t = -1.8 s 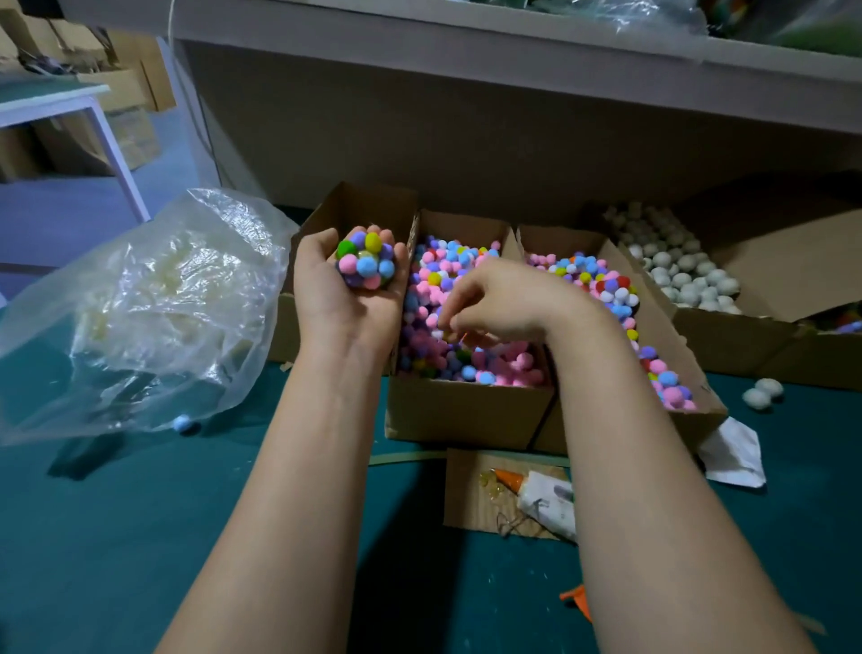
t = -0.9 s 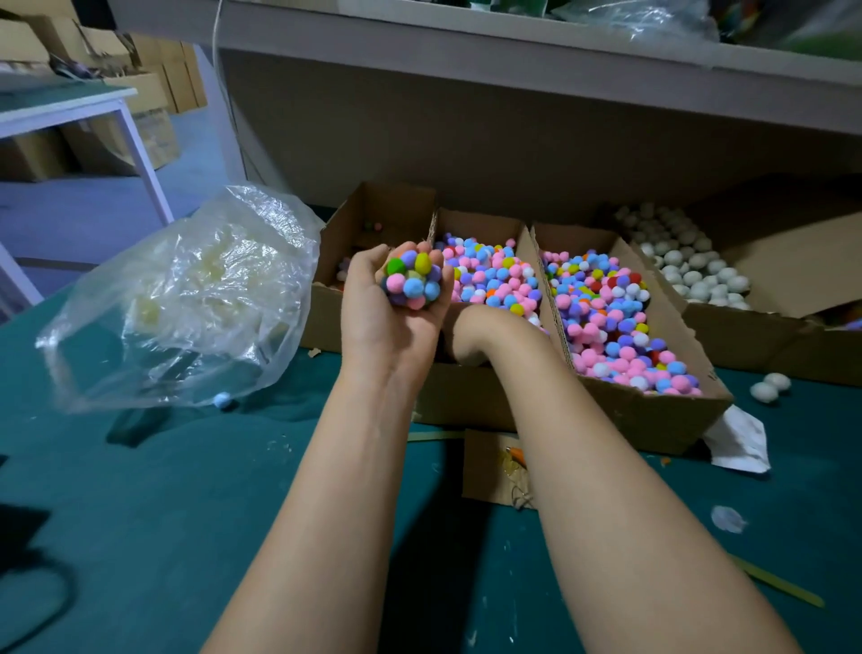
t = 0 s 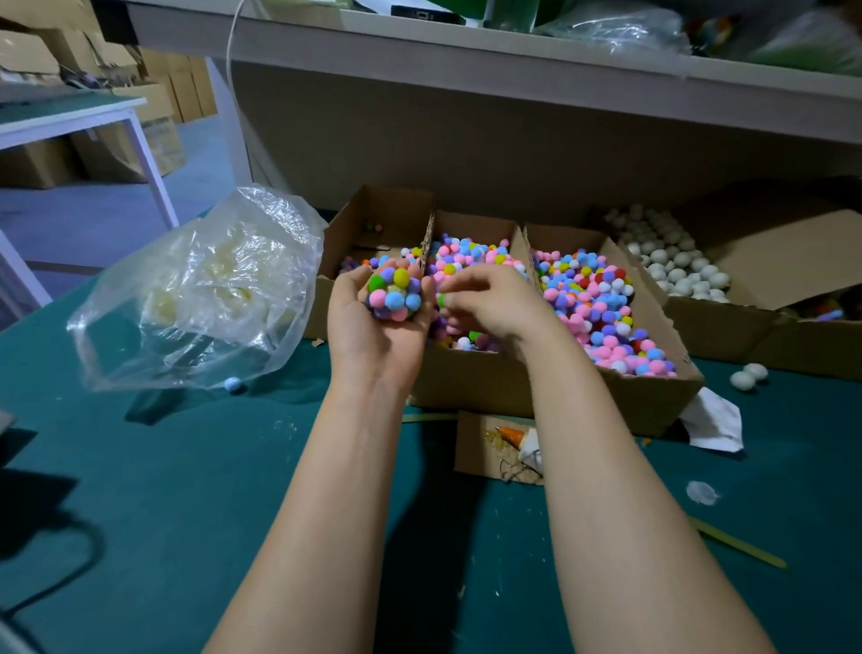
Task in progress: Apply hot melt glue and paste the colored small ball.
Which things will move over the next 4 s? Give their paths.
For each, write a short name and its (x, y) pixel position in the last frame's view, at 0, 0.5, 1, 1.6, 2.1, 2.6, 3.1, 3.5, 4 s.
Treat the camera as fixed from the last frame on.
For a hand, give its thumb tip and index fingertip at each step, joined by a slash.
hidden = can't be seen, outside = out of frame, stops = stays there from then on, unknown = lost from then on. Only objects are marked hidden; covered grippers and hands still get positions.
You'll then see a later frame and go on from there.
multicolored pom-pom cluster ball: (393, 293) (455, 349) (471, 406) (470, 416) (472, 413) (476, 398) (524, 241) (560, 232) (542, 242)
small green pom-pom: hidden (466, 350) (480, 415) (482, 426) (492, 415) (516, 321) (536, 243) (559, 235) (546, 246)
left hand: (378, 262)/(403, 255) (450, 315)/(471, 305) (454, 374)/(473, 364) (468, 383)/(482, 384) (455, 367)/(488, 366) (465, 358)/(496, 375) (513, 218)/(529, 212) (550, 216)/(577, 210) (535, 224)/(558, 226)
right hand: (447, 294)/(437, 291) (463, 351)/(473, 342) (482, 420)/(490, 411) (487, 427)/(489, 398) (496, 422)/(490, 407) (491, 424)/(487, 418) (629, 281)/(627, 258) (591, 301)/(597, 291) (605, 274)/(599, 249)

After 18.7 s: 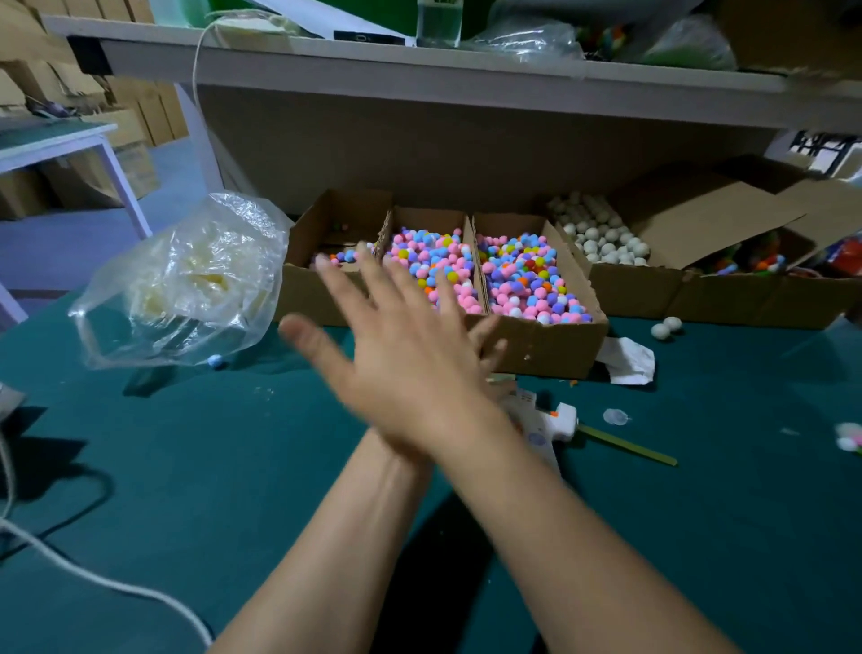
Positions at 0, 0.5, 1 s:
multicolored pom-pom cluster ball: hidden (454, 368) (802, 276)

